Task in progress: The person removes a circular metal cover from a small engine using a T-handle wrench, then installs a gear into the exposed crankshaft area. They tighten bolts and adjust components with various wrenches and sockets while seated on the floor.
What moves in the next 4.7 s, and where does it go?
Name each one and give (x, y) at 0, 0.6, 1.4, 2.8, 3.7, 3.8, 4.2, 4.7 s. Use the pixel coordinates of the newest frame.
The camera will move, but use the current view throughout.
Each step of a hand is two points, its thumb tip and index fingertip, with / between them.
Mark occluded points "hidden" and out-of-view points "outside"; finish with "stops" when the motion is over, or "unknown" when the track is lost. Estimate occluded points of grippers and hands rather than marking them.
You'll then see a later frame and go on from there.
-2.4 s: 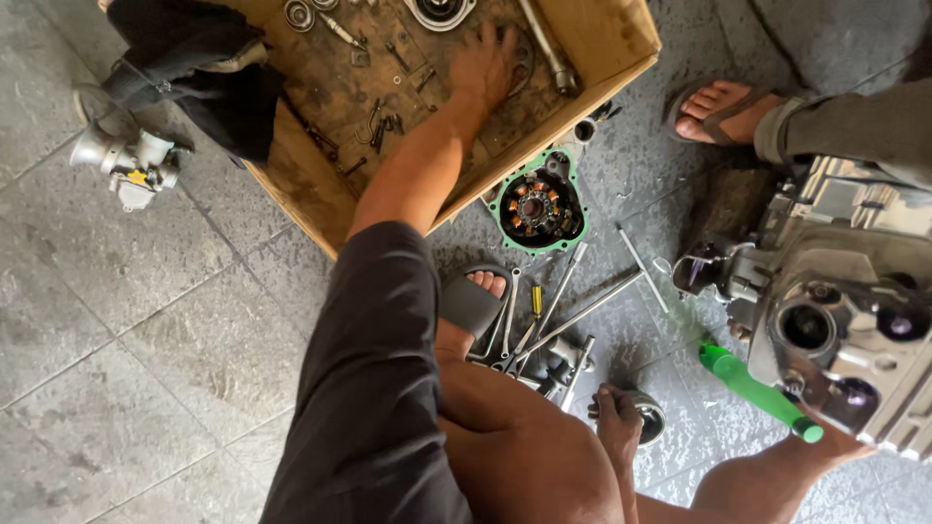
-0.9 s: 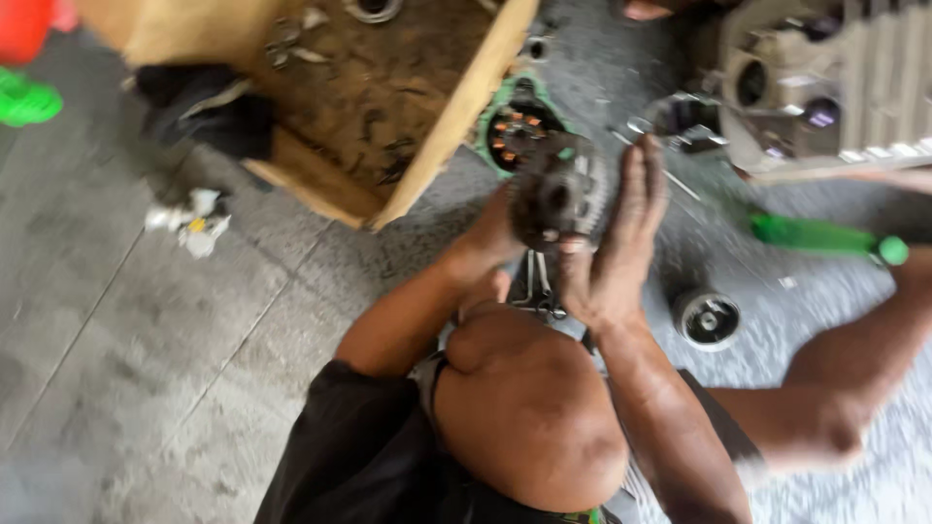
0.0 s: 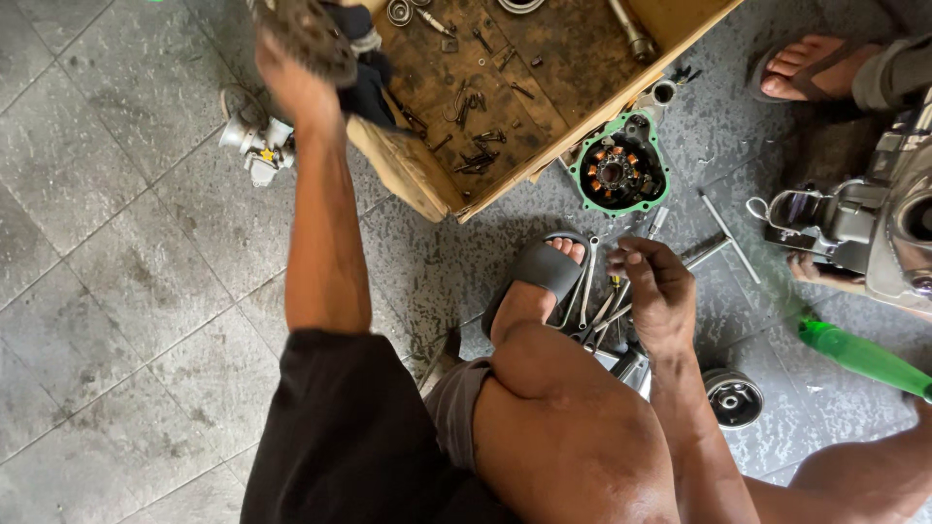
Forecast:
toothed steel gear with holes: (306, 35) (628, 233) (717, 239) (650, 260) (641, 277) (661, 286) (629, 267) (618, 252)
black rag: (364, 70) (735, 309) (664, 271) (649, 254) (725, 284) (706, 299) (698, 298) (647, 294)
left hand: (264, 19)/(275, 8) (622, 227)/(663, 225) (679, 205)/(709, 240) (622, 217)/(660, 235) (607, 222)/(654, 238) (651, 234)/(663, 260) (626, 220)/(677, 238) (602, 200)/(664, 207)
right hand: (632, 250)/(620, 239) (757, 362)/(752, 308) (644, 265)/(672, 251) (653, 253)/(681, 253) (795, 268)/(775, 263) (762, 295)/(715, 267) (764, 300)/(729, 288) (633, 324)/(652, 300)

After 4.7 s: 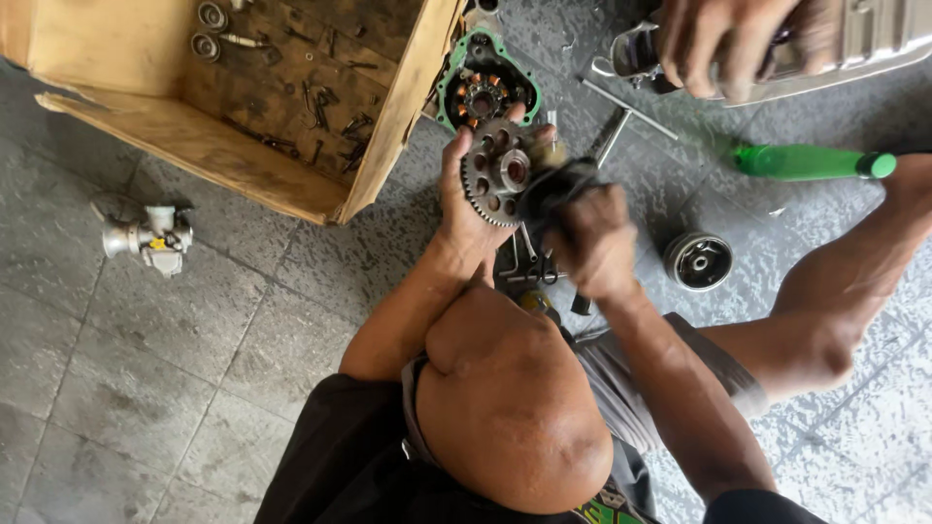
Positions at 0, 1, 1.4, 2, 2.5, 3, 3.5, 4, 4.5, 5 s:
toothed steel gear with holes: (499, 172) hidden hidden hidden (481, 212) (554, 221) (652, 221) (619, 220) (607, 209) (589, 205)
black rag: (561, 196) (529, 239) (592, 127) (358, 264) (383, 230) stops
small finned motorcycle engine: (786, 41) (786, 41) (786, 41) (786, 41) (786, 41) (786, 41) (786, 41) outside outside (889, 97)
left hand: (455, 129)/(522, 106) (523, 126)/(517, 90) (508, 171)/(518, 146) (472, 189)/(497, 175) (469, 183)/(502, 176) (523, 179)/(527, 188) (697, 79)/(667, 68) outside outside (596, 200)/(608, 176)
right hand: (551, 233)/(553, 203) (514, 208)/(511, 186) (585, 86)/(580, 61) (321, 294)/(294, 295) (496, 232)/(500, 187) (557, 237)/(558, 204) (647, 219)/(639, 203) (614, 217)/(614, 207) (586, 213)/(606, 203) (600, 192)/(575, 178)

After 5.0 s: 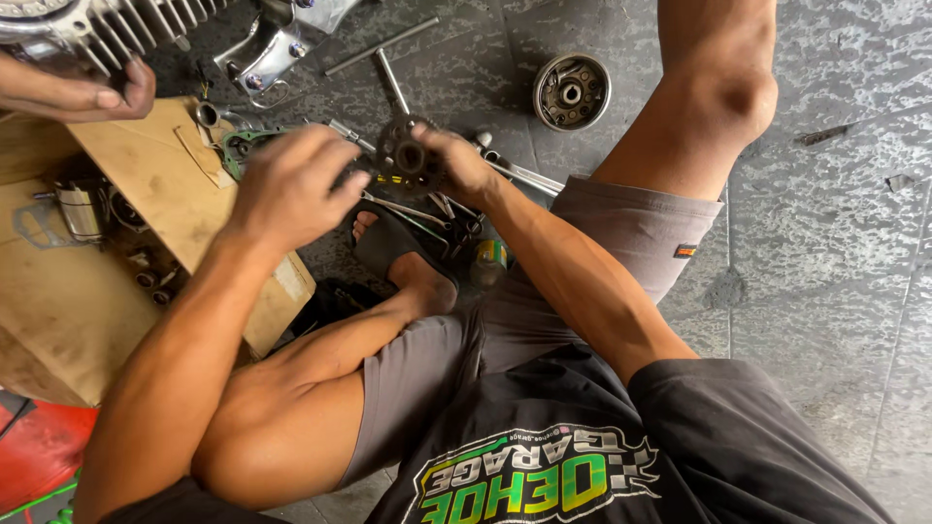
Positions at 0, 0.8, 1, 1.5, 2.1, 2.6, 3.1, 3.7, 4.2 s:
toothed steel gear with holes: (409, 154) (449, 79) stops
small finned motorcycle engine: (146, 29) (146, 29) (146, 29) (146, 29) (146, 29) outside outside outside outside
small metal retainer plate: hidden hidden hidden hidden (379, 35) outside outside outside outside
left hand: (365, 175)/(352, 148) (422, 147)/(414, 121) (424, 143)/(415, 119) (440, 93)/(431, 113) (385, 45)/(384, 58) outside outside outside outside
right hand: (423, 124)/(399, 133) (545, 118)/(565, 116) (555, 121)/(567, 126) (436, 107)/(446, 88) (402, 33)/(394, 32) outside outside outside outside

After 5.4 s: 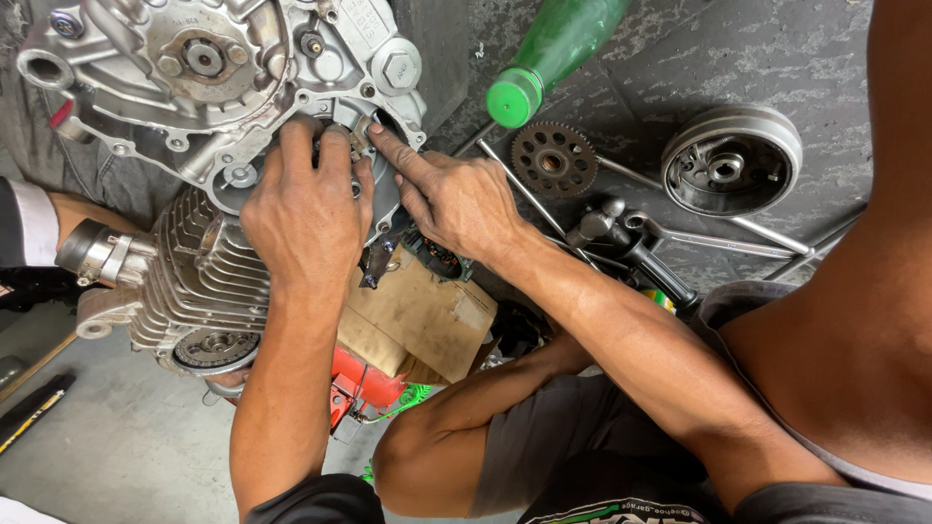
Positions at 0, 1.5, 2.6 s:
left hand: (363, 165)/(337, 145) (361, 163)/(343, 121) (365, 156)/(345, 122)
right hand: (404, 181)/(377, 121) (392, 143)/(389, 138) (405, 180)/(385, 127)

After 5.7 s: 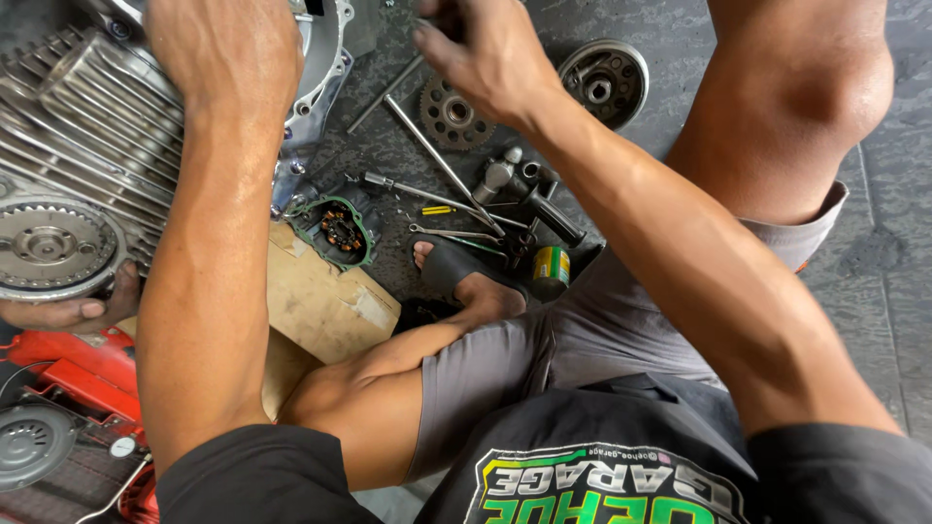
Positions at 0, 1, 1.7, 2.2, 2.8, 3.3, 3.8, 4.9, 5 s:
left hand: (247, 1)/(252, 14) (255, 2)/(256, 25) (272, 11)/(268, 33) (267, 2)/(263, 16) (281, 4)/outside (277, 1)/outside outside outside (368, 76)/(343, 72)
right hand: (431, 35)/(438, 15) (315, 10)/(317, 5) unknown

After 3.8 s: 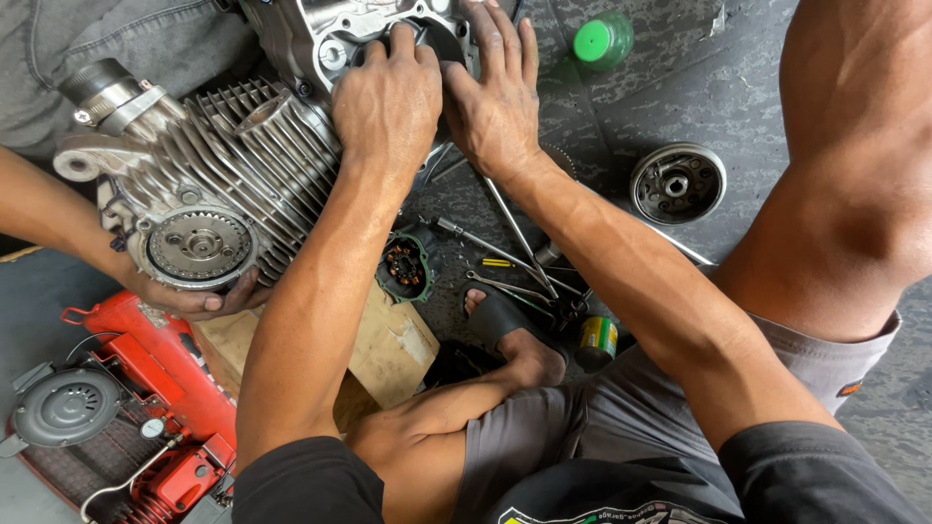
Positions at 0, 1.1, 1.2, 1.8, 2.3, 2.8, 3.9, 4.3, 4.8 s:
T-handle wrench: (514, 233) (514, 233) (514, 233) (502, 214) (417, 355) (206, 358) (191, 299) (161, 285) (115, 327)
left hand: (414, 84)/(405, 69) (439, 71)/(430, 85) (483, 163)/(463, 158) (469, 354)/(472, 356) (423, 281)/(393, 272) (132, 423)/(179, 398) (5, 399)/(82, 400) outside outside
right hand: (445, 86)/(451, 72) (548, 163)/(550, 153) (572, 240)/(576, 234) (575, 268)/(597, 254) (593, 315)/(611, 306) (467, 267)/(471, 255) (570, 286)/(572, 287) (549, 287)/(553, 290) (435, 182)/(438, 191)

